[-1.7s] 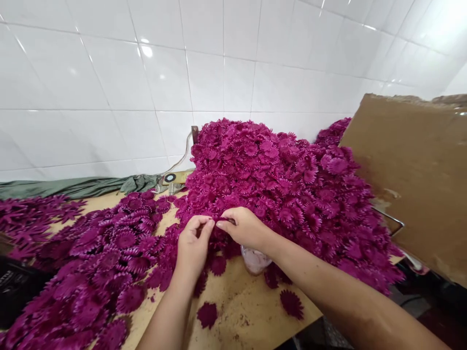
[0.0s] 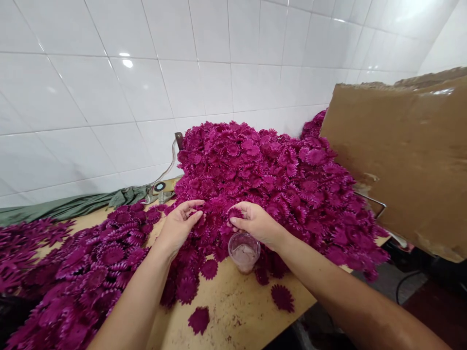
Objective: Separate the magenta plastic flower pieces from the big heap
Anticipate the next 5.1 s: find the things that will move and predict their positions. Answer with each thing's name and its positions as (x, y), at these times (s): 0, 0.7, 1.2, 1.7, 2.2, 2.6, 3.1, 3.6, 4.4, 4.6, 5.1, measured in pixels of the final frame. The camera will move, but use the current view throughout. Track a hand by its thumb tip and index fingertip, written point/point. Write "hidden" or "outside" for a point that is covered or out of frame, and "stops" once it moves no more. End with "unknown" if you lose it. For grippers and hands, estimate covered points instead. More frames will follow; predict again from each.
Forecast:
magenta plastic flower piece: (235, 215) (213, 207) (214, 202) (213, 203) (212, 204) hidden hidden hidden hidden hidden hidden
small stack of magenta plastic flower pieces: hidden hidden hidden hidden hidden hidden (218, 209) (212, 216) (198, 234) (199, 230) (194, 231)
left hand: (209, 212)/(205, 203) (217, 194)/(214, 198) (217, 204)/(213, 198) (216, 204)/(211, 197) (217, 200)/(210, 195) (188, 197)/(183, 193) (220, 206)/(221, 205) (217, 216)/(215, 213) (205, 232)/(203, 220) (203, 231)/(203, 222) (194, 227)/(197, 221)
right hand: (228, 221)/(228, 216) (210, 212)/(206, 208) (218, 205)/(214, 207) (224, 201)/(211, 203) (211, 209)/(212, 209) (240, 193)/(237, 190) (223, 192)/(230, 204) (218, 210)/(215, 201) (236, 187)/(235, 176) (205, 221)/(207, 218) (197, 237)/(198, 238)

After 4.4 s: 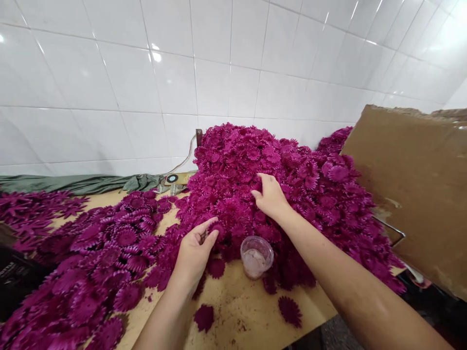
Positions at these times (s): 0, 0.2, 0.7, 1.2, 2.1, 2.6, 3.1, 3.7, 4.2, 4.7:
small stack of magenta plastic flower pieces: (213, 231) (215, 227) (210, 227) (213, 229) (208, 229) (206, 228) (206, 229) (202, 226) (211, 227) (207, 226)
left hand: (221, 230)/(218, 218) (220, 229)/(218, 220) (213, 224)/(213, 218) (221, 230)/(215, 218) (219, 228)/(214, 225) (213, 225)/(214, 234) (214, 227)/(214, 232) (206, 223)/(209, 235) (217, 227)/(215, 236) (212, 225)/(212, 237)
right hand: (253, 190)/(253, 180) (222, 219)/(223, 216) (213, 234)/(214, 235) (227, 213)/(225, 211) (231, 192)/(230, 193) (209, 226)/(209, 227) (228, 196)/(234, 207) (237, 195)/(239, 188) (213, 216)/(211, 220) (215, 224)/(216, 225)

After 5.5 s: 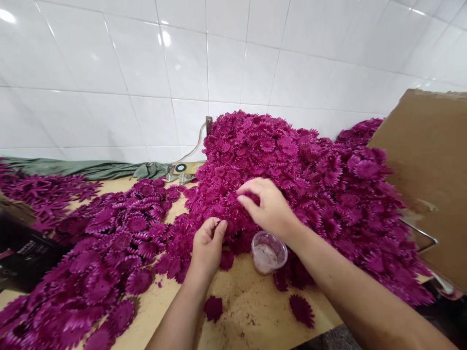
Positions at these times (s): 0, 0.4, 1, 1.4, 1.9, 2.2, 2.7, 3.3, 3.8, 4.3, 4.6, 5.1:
left hand: (229, 220)/(225, 231) (219, 216)/(223, 228) (232, 222)/(226, 233) (226, 218)/(226, 232) (231, 223)/(228, 230) (225, 218)/(227, 232) (232, 222)/(222, 236) (221, 219)/(221, 234) (235, 223)/(230, 229) (225, 221)/(222, 238) stops
right hand: (241, 198)/(240, 195) (221, 225)/(223, 225) (235, 206)/(233, 207) (223, 220)/(224, 222) (245, 190)/(247, 182) (216, 234)/(220, 228) (253, 184)/(249, 185) (225, 220)/(228, 220) (243, 201)/(239, 200) (230, 214)/(233, 216) (266, 180)/(264, 174) (225, 231)/(225, 230)

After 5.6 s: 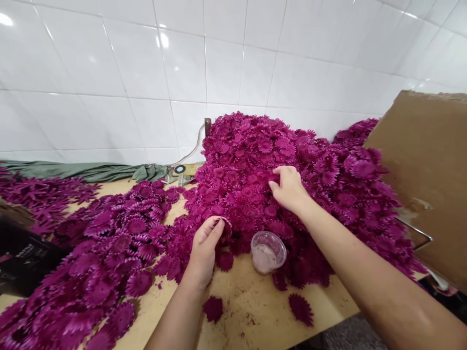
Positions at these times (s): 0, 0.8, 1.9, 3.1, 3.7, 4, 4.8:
small stack of magenta plastic flower pieces: (222, 224) (221, 225) (220, 219) (220, 215) (218, 219) (216, 216) (222, 236)
left hand: (227, 223)/(227, 229) (234, 226)/(230, 228) (231, 222)/(226, 232) (224, 213)/(217, 227) (219, 219)/(218, 224) (214, 214)/(215, 223) (223, 234)/(218, 237)
right hand: (269, 181)/(267, 176) (240, 204)/(240, 208) (232, 213)/(231, 211) (224, 212)/(224, 212) (227, 215)/(227, 215) (232, 200)/(232, 200) (216, 240)/(223, 233)

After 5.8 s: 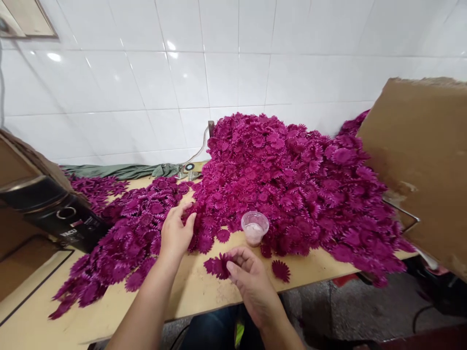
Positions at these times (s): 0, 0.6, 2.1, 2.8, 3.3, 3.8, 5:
magenta plastic flower piece: (223, 265) (220, 258) (212, 239) (213, 239) (214, 241) (218, 237) (203, 241)
left hand: (196, 214)/(196, 207) (216, 260)/(218, 247) (214, 241)/(207, 239) (210, 241)/(210, 243) (212, 238)/(216, 242) (193, 211)/(195, 207) (193, 231)/(198, 226)
right hand: (227, 262)/(231, 255) (219, 251)/(224, 255) (214, 245)/(213, 235) (214, 240)/(212, 245) (215, 241)/(218, 254) (220, 244)/(221, 244) (208, 242)/(206, 238)

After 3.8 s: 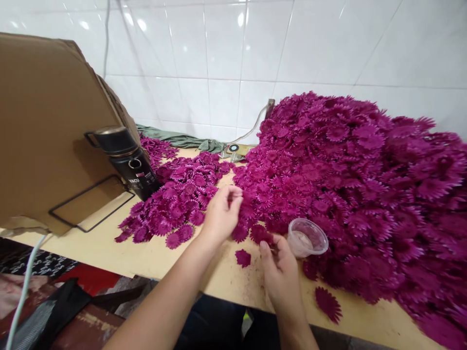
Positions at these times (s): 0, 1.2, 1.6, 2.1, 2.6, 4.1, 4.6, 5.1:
magenta plastic flower piece: (260, 235) (243, 233) (254, 243) (249, 242) (262, 238) hidden hidden hidden
left hand: (237, 197)/(241, 194) (235, 219)/(240, 214) (251, 227)/(251, 243) (248, 223)/(245, 238) (261, 231)/(260, 225) unknown
right hand: (262, 244)/(261, 243) (250, 237)/(246, 230) (258, 240)/(248, 241) (255, 238)/(247, 247) (261, 240)/(255, 231) unknown

